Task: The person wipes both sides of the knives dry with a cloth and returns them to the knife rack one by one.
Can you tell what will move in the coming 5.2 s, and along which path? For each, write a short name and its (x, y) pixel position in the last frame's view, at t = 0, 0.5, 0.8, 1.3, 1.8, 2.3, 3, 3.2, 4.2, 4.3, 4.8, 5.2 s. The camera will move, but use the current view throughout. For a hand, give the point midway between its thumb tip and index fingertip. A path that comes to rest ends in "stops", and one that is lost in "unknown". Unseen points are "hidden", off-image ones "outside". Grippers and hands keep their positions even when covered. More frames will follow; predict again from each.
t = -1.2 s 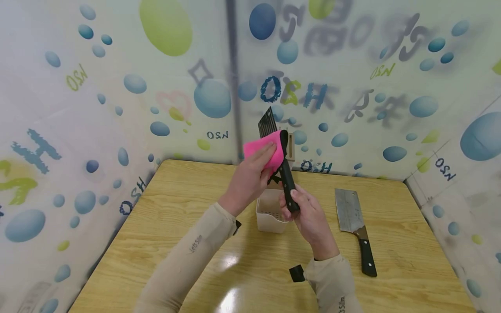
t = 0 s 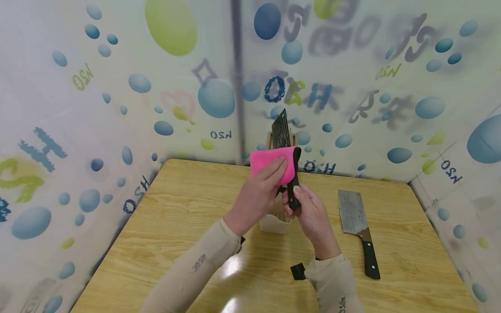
pink cloth with black trim: (273, 163) (274, 168) (273, 168) (272, 167) (271, 163) (266, 153) (259, 138) (257, 135) (250, 134) (252, 135) (262, 146) (270, 151)
black cleaver with striped blade: (287, 163) (287, 163) (287, 163) (286, 162) (285, 162) (281, 163) (274, 166) (273, 165) (275, 164) (276, 163) (282, 160) (287, 158)
left hand: (281, 174) (280, 178) (278, 179) (278, 175) (276, 169) (270, 160) (264, 144) (261, 141) (256, 138) (258, 140) (269, 153) (276, 161)
right hand: (285, 186) (286, 186) (284, 189) (281, 192) (280, 192) (279, 191) (281, 202) (282, 204) (282, 197) (282, 196) (284, 192) (287, 189)

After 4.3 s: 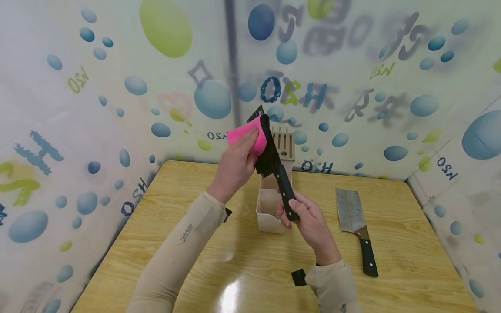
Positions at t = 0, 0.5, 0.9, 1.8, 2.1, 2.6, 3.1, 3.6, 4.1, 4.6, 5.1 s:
pink cloth with black trim: (248, 136) (258, 146) (266, 151) (270, 159) (270, 161) (268, 166) (268, 166) (266, 160) (268, 158) (265, 163) (263, 169)
black cleaver with striped blade: (272, 163) (278, 160) (283, 157) (287, 155) (287, 155) (286, 154) (284, 154) (280, 155) (287, 153) (289, 156) (287, 158)
left hand: (254, 140) (265, 153) (272, 160) (274, 167) (276, 170) (276, 174) (275, 175) (275, 168) (271, 166) (276, 170) (280, 179)
right hand: (279, 195) (280, 191) (283, 188) (284, 185) (284, 186) (283, 185) (281, 185) (277, 192) (284, 184) (284, 189) (287, 187)

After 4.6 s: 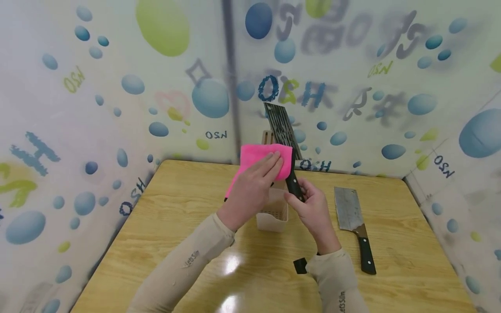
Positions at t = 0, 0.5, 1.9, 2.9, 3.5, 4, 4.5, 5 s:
pink cloth with black trim: (263, 163) (261, 169) (254, 162) (244, 152) (244, 150) (240, 144) (232, 140) (228, 137)
black cleaver with striped blade: (287, 155) (285, 157) (275, 159) (267, 163) stops
left hand: (274, 169) (278, 178) (272, 167) (264, 158) (266, 159) (258, 152) (247, 146) (241, 141)

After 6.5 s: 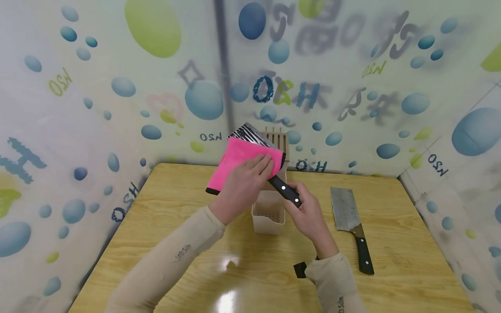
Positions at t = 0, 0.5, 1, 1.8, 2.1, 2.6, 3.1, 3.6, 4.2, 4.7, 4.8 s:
pink cloth with black trim: (246, 161) (249, 170) (252, 171) (251, 164) (248, 158) (239, 143) (242, 132) (247, 139) (255, 148) (258, 153) (258, 154)
left hand: (265, 169) (270, 180) (270, 180) (268, 177) (260, 168) (250, 150) (249, 137) (253, 146) (262, 155) (265, 161) (266, 162)

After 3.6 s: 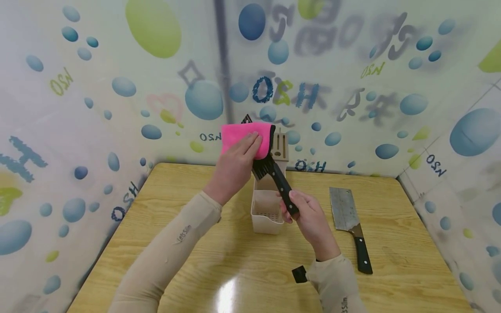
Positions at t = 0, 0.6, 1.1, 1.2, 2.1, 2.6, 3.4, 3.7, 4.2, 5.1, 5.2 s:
pink cloth with black trim: (247, 139) (254, 148) (257, 152) (258, 153) (265, 168) (266, 166) (258, 157) (253, 151) (244, 142) (237, 140) (238, 141)
left hand: (252, 146) (261, 155) (264, 160) (265, 161) (276, 177) (276, 174) (266, 162) (260, 157) (250, 146) (242, 144) (244, 146)

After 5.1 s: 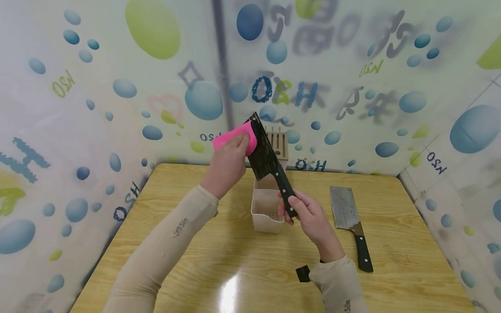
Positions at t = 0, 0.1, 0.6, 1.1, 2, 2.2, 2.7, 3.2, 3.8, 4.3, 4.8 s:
pink cloth with black trim: (236, 139) (237, 140) (243, 148) (249, 159) (249, 155) (249, 155) (247, 156) (246, 156) (232, 157) (219, 166) (211, 180)
black cleaver with striped blade: (268, 163) (268, 162) (272, 160) (275, 157) (277, 157) (276, 157) (277, 158) (284, 153) (287, 152) stops
left hand: (242, 143) (243, 145) (250, 156) (255, 166) (257, 163) (255, 162) (252, 162) (250, 160) (233, 161) (217, 173) (209, 185)
right hand: (279, 196) (279, 195) (280, 193) (281, 189) (282, 189) (281, 190) (284, 191) (290, 185) (298, 184) (305, 180) (312, 174)

